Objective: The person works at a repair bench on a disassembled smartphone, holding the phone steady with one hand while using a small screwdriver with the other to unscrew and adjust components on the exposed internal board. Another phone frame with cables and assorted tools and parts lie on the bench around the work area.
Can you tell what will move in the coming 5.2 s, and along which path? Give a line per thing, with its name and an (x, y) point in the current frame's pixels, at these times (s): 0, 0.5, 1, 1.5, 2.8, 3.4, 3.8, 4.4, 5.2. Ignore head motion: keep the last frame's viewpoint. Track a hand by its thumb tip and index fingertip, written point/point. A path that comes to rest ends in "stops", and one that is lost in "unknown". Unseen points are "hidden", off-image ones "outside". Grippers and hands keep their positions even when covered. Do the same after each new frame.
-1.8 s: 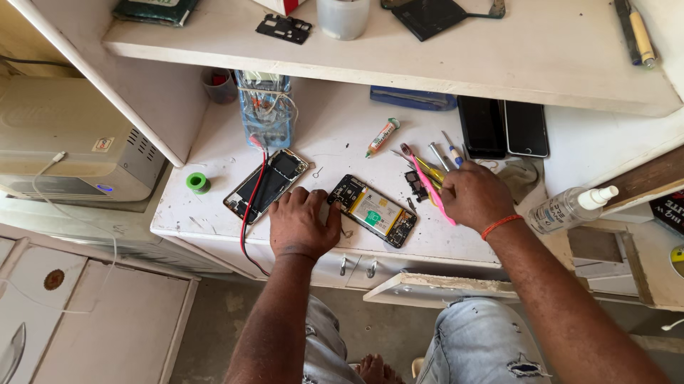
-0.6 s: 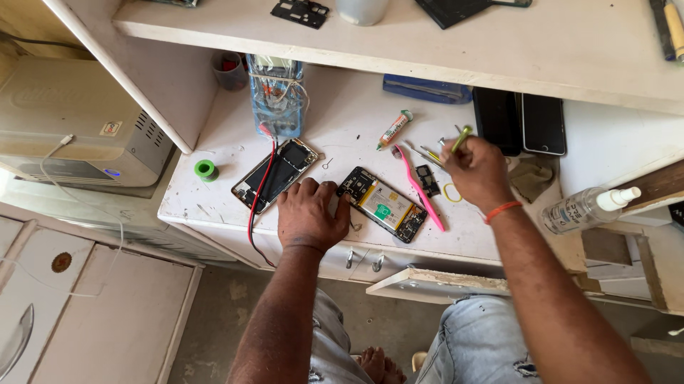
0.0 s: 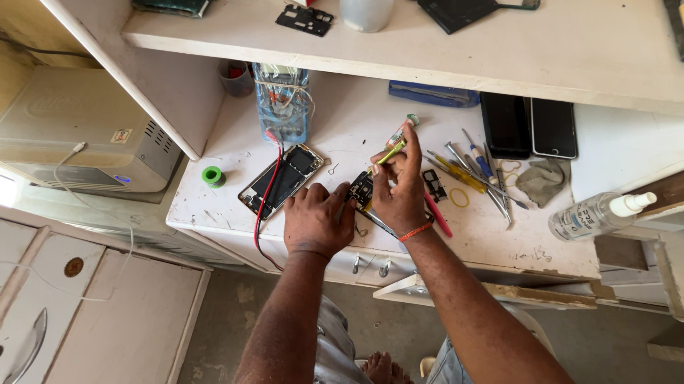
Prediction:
small yellow-green screwdriver: (387, 156) (385, 157) (380, 159) (363, 153) (370, 153) (365, 157) (372, 154) (372, 157) (364, 160)
opened smartphone with exposed battery and board: (374, 207) (374, 205) (374, 206) (387, 212) stops
right hand: (376, 163)/(409, 120) (372, 163)/(402, 118) (367, 163)/(390, 117) (360, 161)/(354, 126) (353, 161)/(362, 142) (350, 165)/(352, 140) (354, 160)/(363, 142) (355, 164)/(364, 145) (354, 167)/(349, 140)

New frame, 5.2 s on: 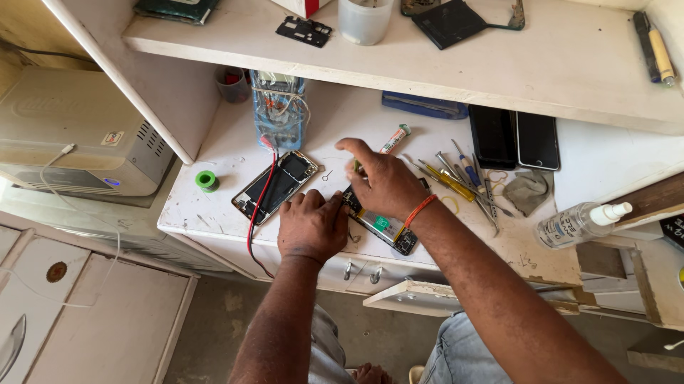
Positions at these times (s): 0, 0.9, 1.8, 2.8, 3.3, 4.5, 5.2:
small yellow-green screwdriver: (357, 167) (395, 178) (386, 181) (385, 181) (383, 184) (377, 177) (376, 177)
right hand: (347, 174)/(344, 147) (382, 183)/(413, 146) (375, 191)/(397, 160) (374, 191)/(395, 161) (371, 193)/(393, 161) (363, 182)/(366, 167) (363, 186)/(368, 168)

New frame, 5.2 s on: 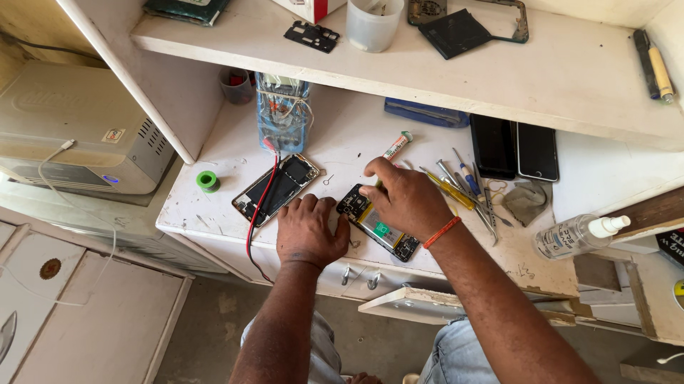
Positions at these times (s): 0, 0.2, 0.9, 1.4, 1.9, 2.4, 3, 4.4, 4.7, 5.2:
small yellow-green screwdriver: (377, 182) (378, 185) (378, 184) (378, 184) (379, 185) (384, 184) (384, 186) (462, 204) (460, 206) (448, 204)
right hand: (363, 191)/(369, 173) (365, 193)/(367, 171) (364, 195)/(372, 172) (367, 194)/(372, 168) (368, 195)/(375, 176) (371, 194)/(381, 172) (373, 195)/(378, 176) (448, 199)/(458, 200) (450, 203)/(458, 204) (399, 256)/(413, 228)

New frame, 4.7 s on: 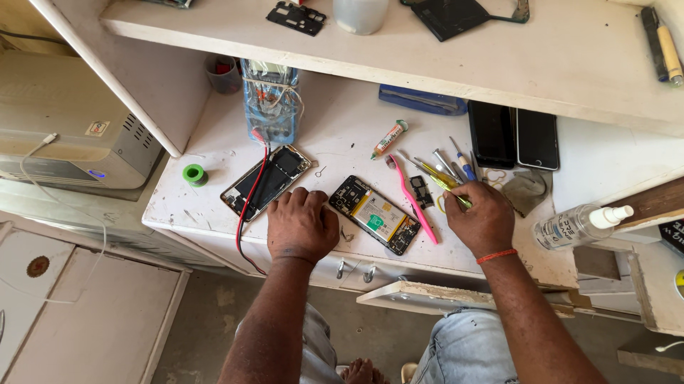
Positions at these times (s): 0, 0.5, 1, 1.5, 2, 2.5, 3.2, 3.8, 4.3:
small yellow-green screwdriver: (457, 197) (443, 193) stops
opened smartphone with exposed battery and board: (374, 214) (374, 214) (374, 214) (369, 212) (362, 206) stops
left hand: (325, 211)/(324, 201) (323, 211)/(323, 200) (325, 211)/(323, 200) (326, 212)/(321, 196) (334, 210)/(323, 186) stops
right hand: (447, 194)/(456, 195) (395, 248)/(409, 220) (391, 251)/(413, 219) (381, 249)/(411, 222) (369, 246)/(398, 220) (369, 247)/(398, 220) (426, 227)/(437, 223) stops

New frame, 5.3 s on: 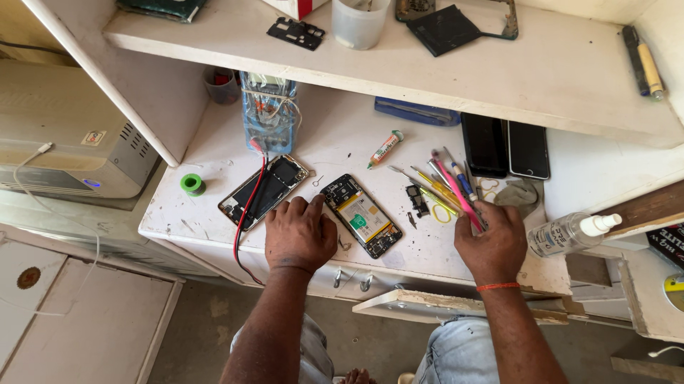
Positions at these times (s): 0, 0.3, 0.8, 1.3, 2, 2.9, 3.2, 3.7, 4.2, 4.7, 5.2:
small black phone speaker module: (417, 199) (417, 199) (419, 197) (418, 195) (416, 196) (384, 243) stops
right hand: (465, 215)/(474, 207) (423, 214)/(431, 206) (416, 210)/(431, 204) (417, 208)/(432, 203) (418, 208)/(431, 201) (397, 252)/(394, 235) (400, 247)/(394, 230) (407, 245)/(404, 223) (374, 258)/(396, 223) (378, 258)/(393, 222) (391, 256)/(390, 219)

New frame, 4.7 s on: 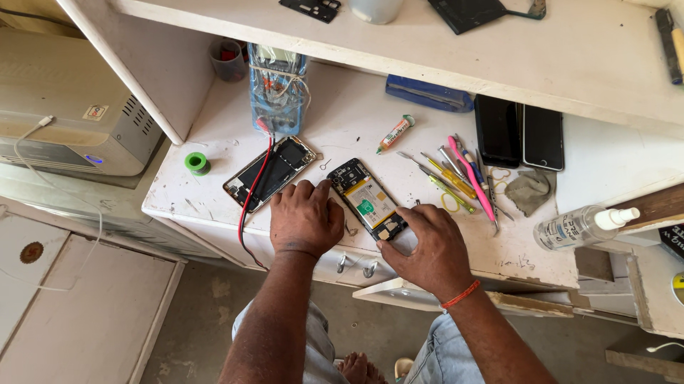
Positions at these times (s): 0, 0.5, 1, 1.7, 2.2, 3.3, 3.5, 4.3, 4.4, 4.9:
small black phone speaker module: (389, 227) (388, 228) (387, 227) (414, 181) (413, 181) (423, 176) (426, 176) stops
right hand: (383, 245)/(399, 209) (396, 243)/(397, 206) (398, 226)/(396, 208) (422, 191)/(418, 191) (424, 192)/(419, 192) (435, 185)/(428, 185) (439, 184)/(430, 185) stops

